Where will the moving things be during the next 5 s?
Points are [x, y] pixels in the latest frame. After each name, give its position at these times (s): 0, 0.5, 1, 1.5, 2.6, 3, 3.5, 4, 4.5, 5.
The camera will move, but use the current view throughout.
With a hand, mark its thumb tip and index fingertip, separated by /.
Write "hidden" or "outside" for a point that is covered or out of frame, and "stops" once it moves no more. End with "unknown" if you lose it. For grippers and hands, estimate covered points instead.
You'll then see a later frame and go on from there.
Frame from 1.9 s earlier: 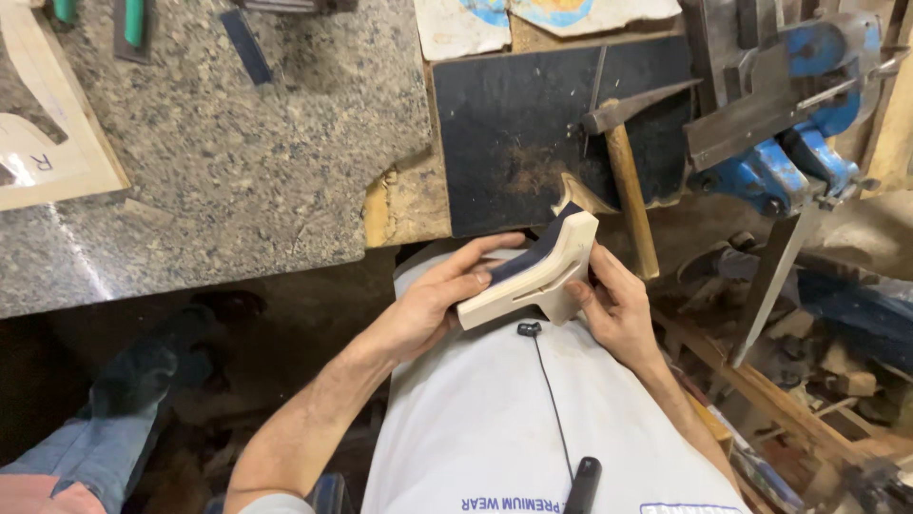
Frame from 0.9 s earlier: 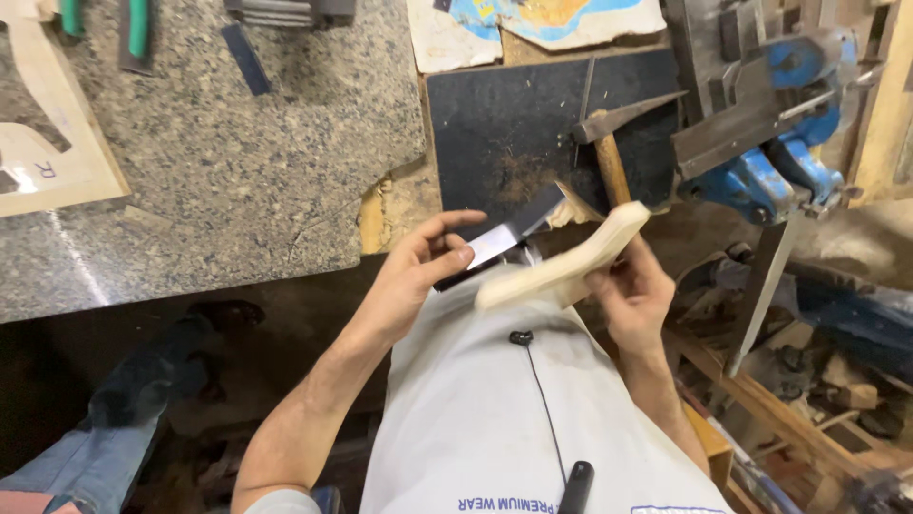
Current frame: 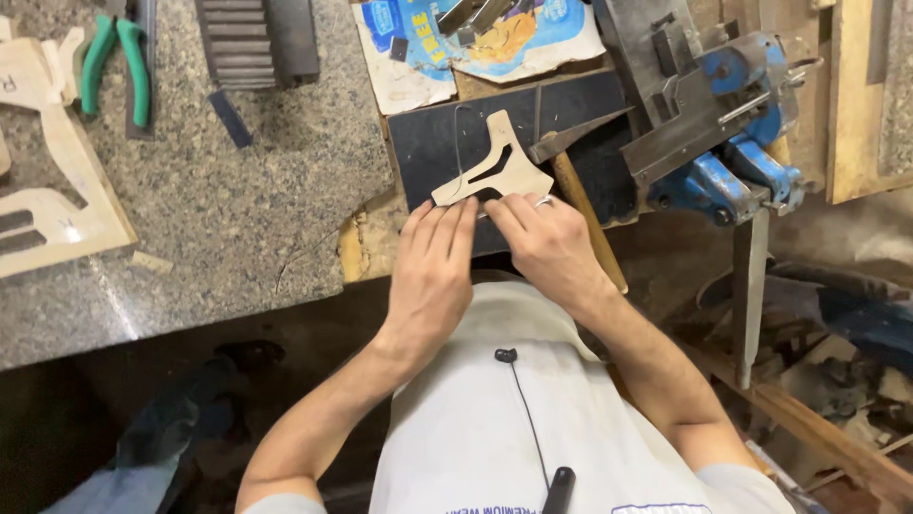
bent dark steel strip: [459, 193] [480, 197] [508, 186] [486, 187] [464, 211] [454, 216] [458, 216] [528, 193] [448, 186] [423, 184]
left hand: [452, 247]/[465, 197] [514, 256]/[517, 197] [528, 200]/[533, 205] [507, 174]/[525, 185] [493, 182]/[516, 183] [494, 181]/[513, 177] [497, 181]/[517, 173] [518, 273]/[536, 217] [416, 211]/[417, 171] [397, 206]/[393, 171]
right hand: [509, 223]/[494, 203] [541, 222]/[534, 196] [557, 210]/[553, 191] [540, 189]/[541, 177] [525, 202]/[523, 178] [521, 200]/[518, 175] [528, 198]/[522, 182] [564, 191]/[578, 188] [573, 149]/[583, 121] [530, 202]/[565, 153]

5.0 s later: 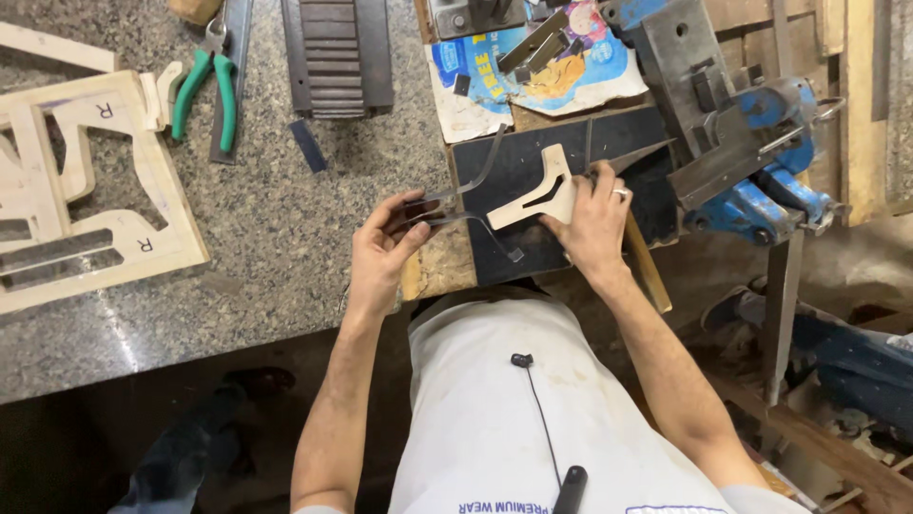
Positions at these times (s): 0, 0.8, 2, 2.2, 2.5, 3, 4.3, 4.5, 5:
Y-shaped wooden template: [549, 194] [543, 214] [552, 252] [552, 255] [546, 260] [538, 266] [520, 282] [523, 272] [541, 254]
bent dark steel strip: [449, 207] [479, 223] [505, 247] [528, 242] [526, 248] [519, 253] [479, 283] [480, 276] [495, 250]
left hand: [425, 228]/[420, 196] [448, 249]/[445, 213] [483, 281]/[503, 238] [491, 260]/[514, 242] [494, 261]/[514, 244] [493, 259]/[510, 247] [501, 252]/[502, 254] [503, 247]/[507, 242] [460, 279]/[467, 251]
right hand: [544, 223]/[577, 177] [557, 224]/[561, 183] [538, 286]/[586, 207] [533, 292]/[581, 210] [529, 298]/[576, 216] [522, 300]/[568, 224] [519, 307]/[549, 232] [518, 302]/[550, 226] [528, 286]/[573, 212]

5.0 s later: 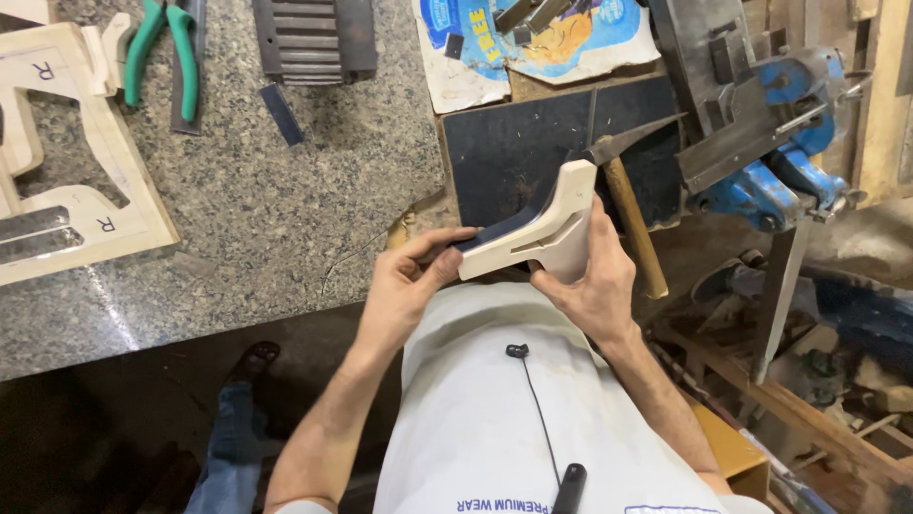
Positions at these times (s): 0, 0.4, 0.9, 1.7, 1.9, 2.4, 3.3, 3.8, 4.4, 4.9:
Y-shaped wooden template: [551, 233] [553, 233] [583, 214] [496, 187] [496, 187] [496, 187] [496, 187] [496, 187] [535, 195] [656, 144]
bent dark steel strip: [502, 228] [507, 225] [486, 173] [739, 20] [721, 15] [724, 17] [727, 12] outside [627, 99] [455, 180]
long steel bender lever: [779, 300] [779, 300] [779, 300] [724, 301] [743, 321] [708, 306] [716, 302] [715, 307] [793, 301] [793, 301]
left hand: [464, 259]/[472, 228] [467, 253]/[484, 234] [479, 203]/[483, 175] [713, 47]/[739, 21] [702, 35]/[729, 10] [693, 32]/[718, 14] [687, 31]/[711, 13] [734, 13]/outside [593, 138]/[608, 99] [429, 204]/[454, 172]
right hand: [535, 266]/[589, 189] [535, 267]/[594, 191] [551, 240]/[609, 195] [729, 359]/[743, 361] [777, 386]/[789, 392] [731, 365]/[744, 364] [732, 358]/[744, 356] [727, 364]/[741, 367] [561, 233]/[589, 171] [630, 210]/[698, 117]

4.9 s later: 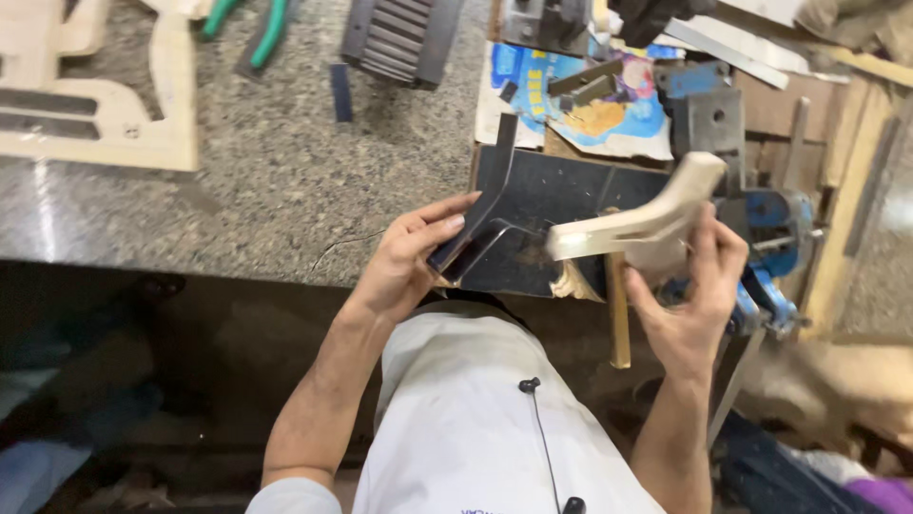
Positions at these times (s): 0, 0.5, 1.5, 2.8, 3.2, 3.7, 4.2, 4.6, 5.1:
Y-shaped wooden template: [651, 224] [616, 231] [558, 281] [539, 227] stops
bent dark steel strip: [485, 207] [519, 228] [529, 263] [646, 251] [693, 209] [736, 140] [711, 136] [703, 137] [701, 136]
long steel bender lever: [732, 385] [732, 385] [732, 385] [732, 385] [732, 385] [627, 383] [635, 415] [624, 403] [612, 376]
left hand: [460, 222]/[484, 200] [488, 233]/[521, 217] [529, 259]/[545, 238] [606, 232]/[615, 229] [662, 224]/[668, 207] [707, 158]/[719, 144] [692, 156]/[703, 142] [672, 148]/[688, 138] [650, 140]/[683, 135]
right hand: [624, 273]/[699, 209] [600, 266]/[655, 195] [558, 307]/[604, 249] [663, 250]/[681, 244] [717, 281]/[742, 276] [640, 445]/[649, 452] [680, 498]/[688, 504] [663, 483]/[673, 484] [632, 433]/[639, 439]

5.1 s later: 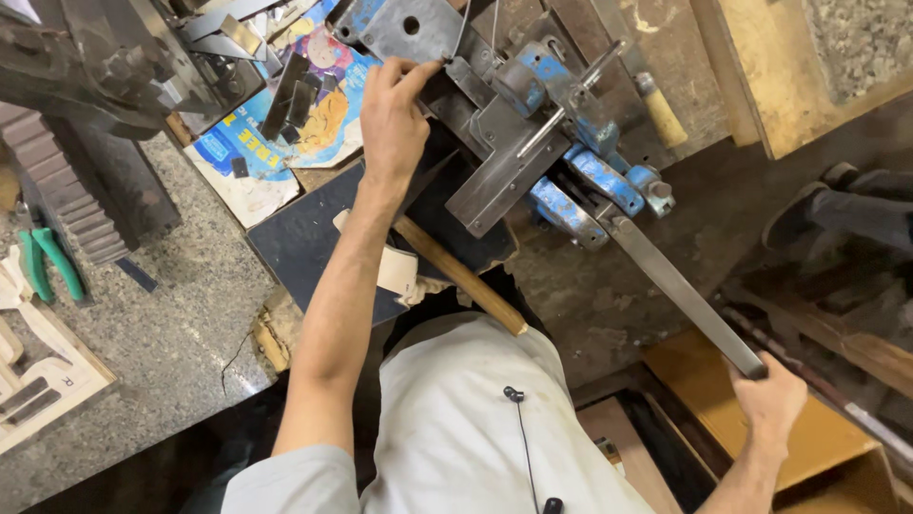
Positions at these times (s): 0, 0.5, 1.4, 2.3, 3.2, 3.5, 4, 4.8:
Y-shaped wooden template: [374, 261] [374, 261] [374, 261] [374, 261] [374, 261] [373, 270] [332, 305] [396, 373]
bent dark steel strip: [468, 36] [474, 37] [457, 32] [334, 100] [321, 303] [280, 301] [308, 330] [374, 384]
long steel bender lever: [686, 294] [693, 298] [698, 305] [647, 340] stops
left hand: [414, 98]/[437, 62] [420, 99]/[437, 67] [411, 100]/[427, 66] [317, 144]/[303, 106] [290, 295]/[309, 285] [264, 294]/[281, 298] [295, 321]/[318, 322] [369, 363]/[387, 361]
right hand: [732, 361]/[752, 363] [746, 368]/[764, 367] [740, 369]/[771, 364] [676, 340]/[709, 320] [337, 306]/[348, 295] [380, 294]/[361, 245] [347, 329]/[297, 269] [405, 397]/[376, 340]

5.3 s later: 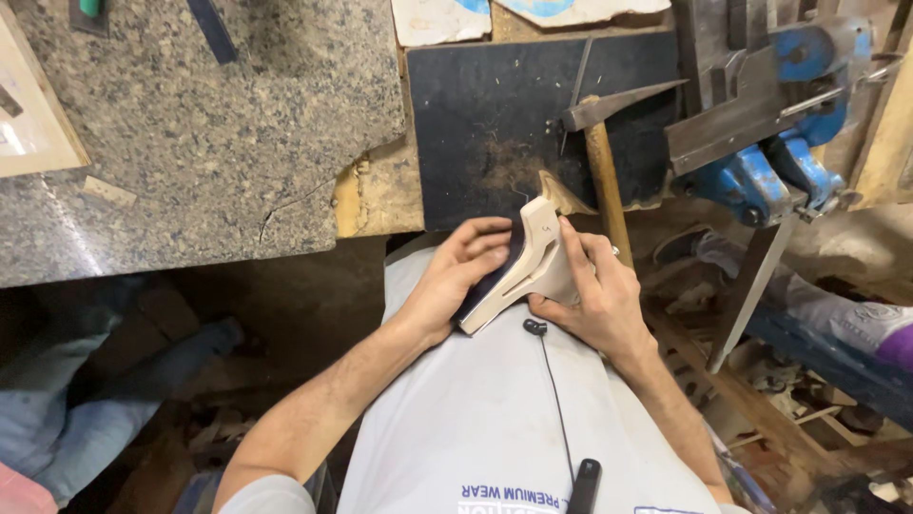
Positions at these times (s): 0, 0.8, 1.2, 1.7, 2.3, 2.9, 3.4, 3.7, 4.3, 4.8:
Y-shaped wooden template: [531, 268] [559, 201] [572, 129] [534, 136] [510, 129] stops
bent dark steel strip: [496, 274] [457, 184] [391, 77] [376, 49] [338, 99] [365, 111] outside outside outside outside
long steel bender lever: [749, 296] [749, 296] [749, 296] [749, 296] [749, 296] [749, 296] [688, 272] [710, 308] [700, 314] [679, 294]
left hand: [498, 247]/[510, 226] [454, 177]/[444, 144] [382, 103]/[378, 95] [317, 98]/[328, 85] [338, 87]/[348, 55] [351, 95]/[364, 83] outside outside outside outside
right hand: [533, 294]/[565, 219] [543, 225]/[606, 162] [556, 160]/[634, 110] [559, 174]/[589, 138] [590, 222]/[595, 203] [670, 249]/[677, 233] [681, 328]/[689, 340] [742, 383]/[753, 391] [737, 389]/[748, 397] [699, 352]/[707, 354]

